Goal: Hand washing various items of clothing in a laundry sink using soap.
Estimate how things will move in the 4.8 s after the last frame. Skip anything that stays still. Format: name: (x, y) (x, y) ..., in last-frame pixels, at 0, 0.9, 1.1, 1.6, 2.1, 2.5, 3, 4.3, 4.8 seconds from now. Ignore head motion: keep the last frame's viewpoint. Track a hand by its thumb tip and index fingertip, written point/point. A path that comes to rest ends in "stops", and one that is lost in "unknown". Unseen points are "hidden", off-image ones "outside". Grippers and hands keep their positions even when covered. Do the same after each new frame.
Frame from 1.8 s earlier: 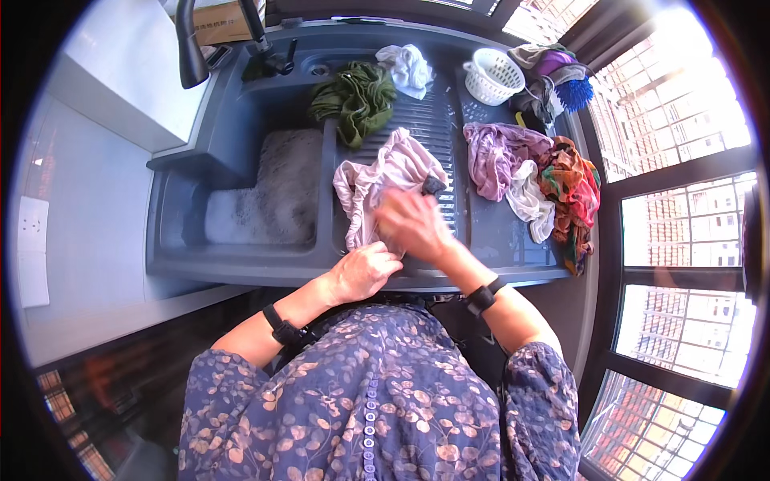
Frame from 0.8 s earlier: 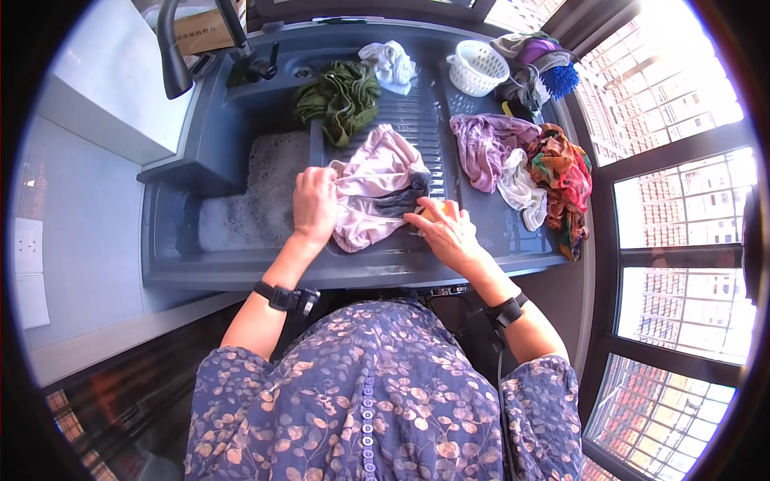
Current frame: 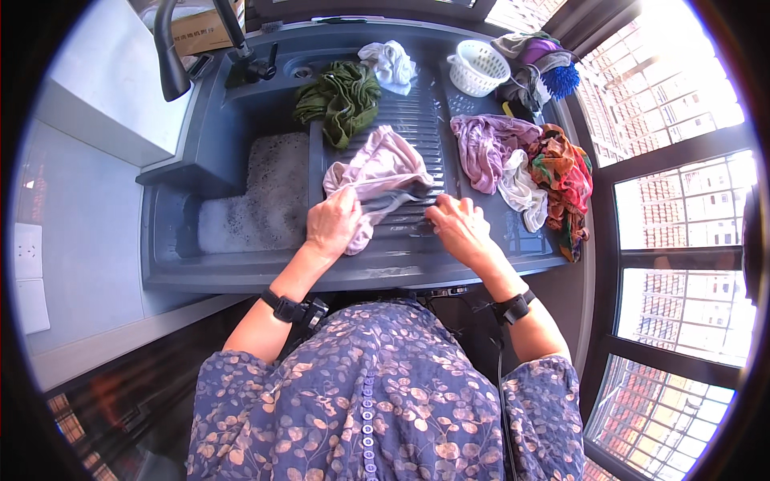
pale pink underwear: (379, 174) (372, 189) (360, 209) (362, 190) (399, 171) (386, 190) (383, 194) (392, 119) (397, 139)
yellow soap bar: hidden hidden hidden (387, 158) (479, 187) hidden hidden (484, 198) (484, 198)
left hand: (357, 205)/(352, 201) (370, 273)/(375, 268) (340, 213)/(334, 206) (341, 172)/(355, 165) (374, 238)/(368, 223) (357, 241)/(353, 236) (347, 203)/(342, 194) (294, 103)/(290, 99) (321, 128)/(314, 124)
right hand: (439, 230)/(428, 216) (422, 174)/(423, 155) (371, 170)/(360, 153) (401, 160)/(387, 146) (483, 198)/(471, 173) (411, 185)/(404, 174) (406, 152)/(405, 131) (522, 77)/(520, 61) (436, 53)/(408, 52)

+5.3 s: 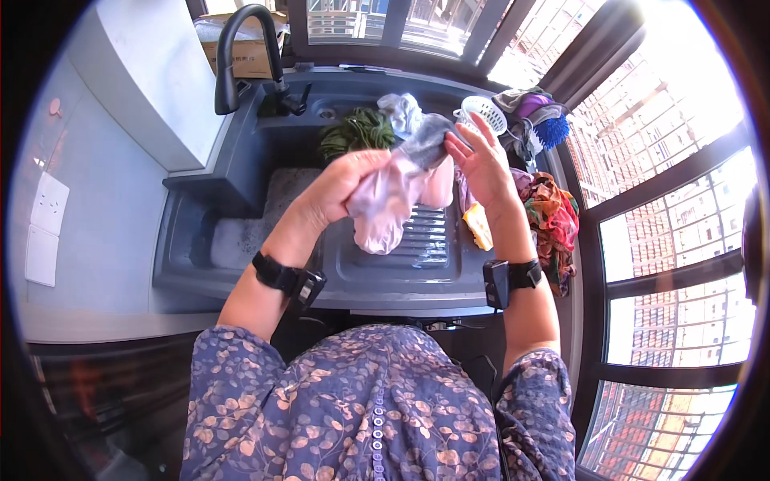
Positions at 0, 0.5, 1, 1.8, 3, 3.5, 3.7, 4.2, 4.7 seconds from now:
pale pink underwear: (399, 186) (374, 160) (396, 148) (392, 209) (393, 227) (406, 245) (419, 233) (424, 159) (424, 159)
yellow soap bar: (478, 226) (478, 226) (478, 226) (474, 217) hidden (439, 189) (466, 213) (482, 256) (540, 215)
white underwear: (517, 227) (517, 227) (517, 227) (517, 227) (517, 227) (517, 227) (517, 227) (510, 231) (485, 238)
left hand: (389, 163)/(404, 170) (358, 95)/(379, 88) (354, 93)/(354, 98) (365, 281)/(362, 274) (375, 192)/(375, 183) (386, 279)/(404, 253) (387, 254)/(392, 243) (449, 231)/(480, 205) (468, 235)/(488, 203)
right hand: (457, 132)/(451, 119) (455, 155)/(441, 158) (485, 107)/(476, 113) (465, 223)/(475, 199) (424, 185)/(428, 174) (421, 201)/(427, 185) (448, 229)/(457, 203) (468, 271)/(467, 245) (522, 225)/(532, 204)

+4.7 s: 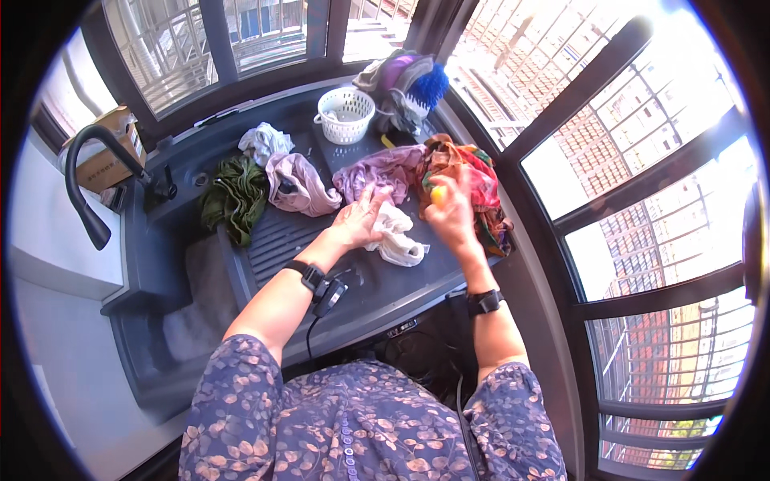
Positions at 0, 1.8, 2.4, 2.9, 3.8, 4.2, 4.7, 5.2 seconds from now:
yellow soap bar: (439, 194) (463, 220) (451, 207) (368, 258) (340, 266) (338, 288) (377, 242) (400, 246)
white underwear: (396, 236) (276, 148) stops
orange and red patterned cloth: (469, 180) (356, 206) (468, 113) (449, 174) stops
olive green garment: hidden (451, 172) (451, 172) (322, 259) (262, 255) stops
white ankle sock: hidden hidden (441, 206) (358, 244) (301, 255) (302, 268) (295, 271) (295, 272)
left hand: (380, 238)/(388, 195) (347, 191)/(350, 180) (490, 87)/(487, 66) (325, 295)/(322, 256) (295, 265)/(299, 252) (310, 274)/(301, 260) (278, 265)/(280, 260) (288, 275)/(289, 263)
right hand: (432, 204)/(435, 178) (453, 218)/(450, 184) (444, 220)/(454, 198) (369, 275)/(359, 243) (342, 254)/(317, 243) (340, 275)/(314, 262) (377, 253)/(374, 218) (308, 262)/(306, 255)

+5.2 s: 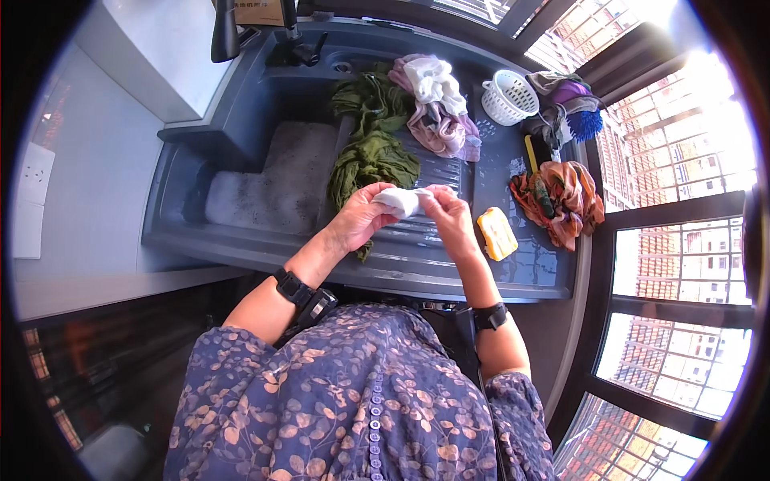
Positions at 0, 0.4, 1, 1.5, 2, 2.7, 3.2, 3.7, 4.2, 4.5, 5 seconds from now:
white ankle sock: (401, 201) (397, 198) (418, 201) (418, 195) (420, 192) (422, 195) (417, 200) (414, 195) (389, 198) (386, 187) (384, 199)
left hand: (394, 200)/(399, 189) (398, 199)/(404, 193) (410, 197)/(418, 192) (405, 177)/(424, 180) (381, 178)/(390, 180) (417, 197)/(410, 191) (410, 201)/(401, 199) (408, 199)/(404, 186) (390, 177)/(401, 184) (310, 164)/(311, 166) (289, 216)/(285, 219)
right hand: (419, 200)/(417, 192) (400, 204)/(414, 202) (440, 187)/(432, 183) (441, 184)/(437, 186) (464, 186)/(453, 185) (419, 202)/(421, 195) (424, 196)/(428, 181) (428, 198)/(422, 177) (435, 178)/(425, 177) (430, 188)/(424, 191) (416, 202)/(418, 212)

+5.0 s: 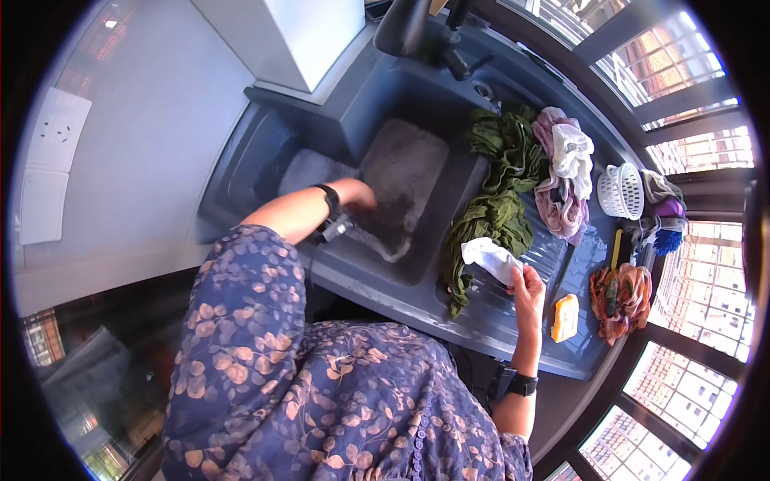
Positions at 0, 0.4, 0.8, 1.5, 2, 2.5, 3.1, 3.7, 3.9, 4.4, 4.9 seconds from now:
pale pink underwear: (559, 209) (559, 209) (559, 209) (566, 207) (556, 194) (578, 207) (630, 226) (567, 245) (566, 257) stops
mauve garment: (549, 126) (549, 126) (549, 126) (551, 211) (586, 200) (587, 210) (644, 200) (593, 222) (593, 247) stops
white underwear: (573, 156) (573, 156) (573, 156) (547, 246) (581, 203) (617, 217) (697, 201) (651, 233) (631, 250) (585, 183) (569, 194)
orange and red patterned cloth: (621, 299) (621, 299) (621, 299) (621, 299) (621, 299) (621, 299) (621, 299) (621, 299) (621, 299) (619, 304) (657, 330)
dark green garment: (507, 143) (507, 143) (507, 143) (507, 143) (512, 150) (520, 86) (502, 132) stops
left hand: (373, 216)/(365, 215) (384, 192)/(381, 186) (424, 183)/(426, 170) (493, 192)/(524, 147) (506, 158)/(508, 142) (518, 66)/(516, 50) (586, 184)/(584, 145) (583, 205)/(590, 172) (600, 237)/(614, 193) (565, 193)/(579, 176) (558, 240)/(578, 215)
right hand: (516, 268)/(511, 275) (515, 269)/(511, 273) (573, 205)/(591, 197) (561, 253)/(564, 245) (565, 213)/(591, 198) (609, 224)/(618, 217) (702, 202)/(701, 190) (668, 227)/(654, 204) (650, 226)/(630, 203) (619, 306)/(630, 304) (681, 338)/(686, 334)

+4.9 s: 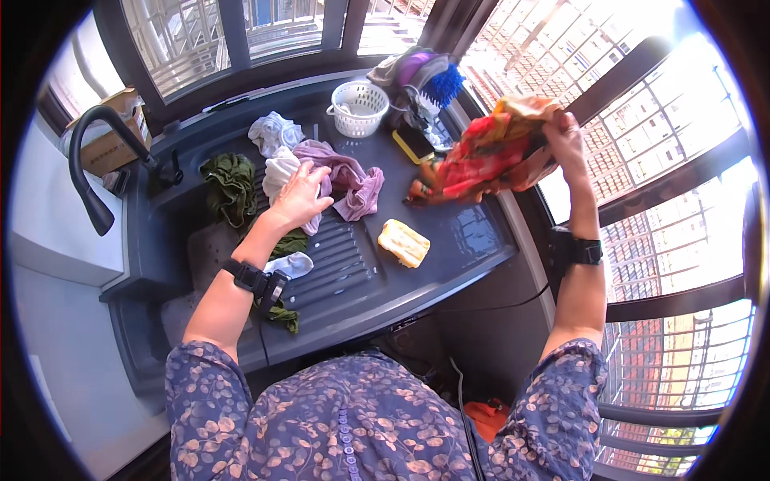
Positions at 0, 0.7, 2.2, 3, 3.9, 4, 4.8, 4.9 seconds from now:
yellow soap bar: (403, 243) (403, 243) hidden (404, 225) hidden hidden hidden hidden
white underwear: (282, 172) (282, 171) (304, 172) stops
orange and red patterned cloth: (493, 150) (457, 200) stops
white ankle sock: (290, 266) (290, 266) (290, 266) (290, 266) (280, 273) (279, 273) (304, 279) (284, 293)
white ankle sock: hidden (437, 142) (309, 276) (310, 276) (289, 293) (289, 293) (317, 291) (304, 304)
left hand: (325, 202)/(324, 169) (318, 206)/(317, 167) (276, 293)/(272, 297) (273, 294)/(259, 276) (262, 285)/(254, 281) (262, 284)/(255, 281) (299, 334)/(288, 329) (300, 331)/(287, 329)
right hand: (539, 125)/(541, 116) (439, 147)/(438, 146) (354, 238)/(357, 222) (407, 237)/(403, 209) (312, 259)/(304, 250) (311, 259)/(304, 250) (334, 232)/(330, 211) (305, 280)/(292, 268)

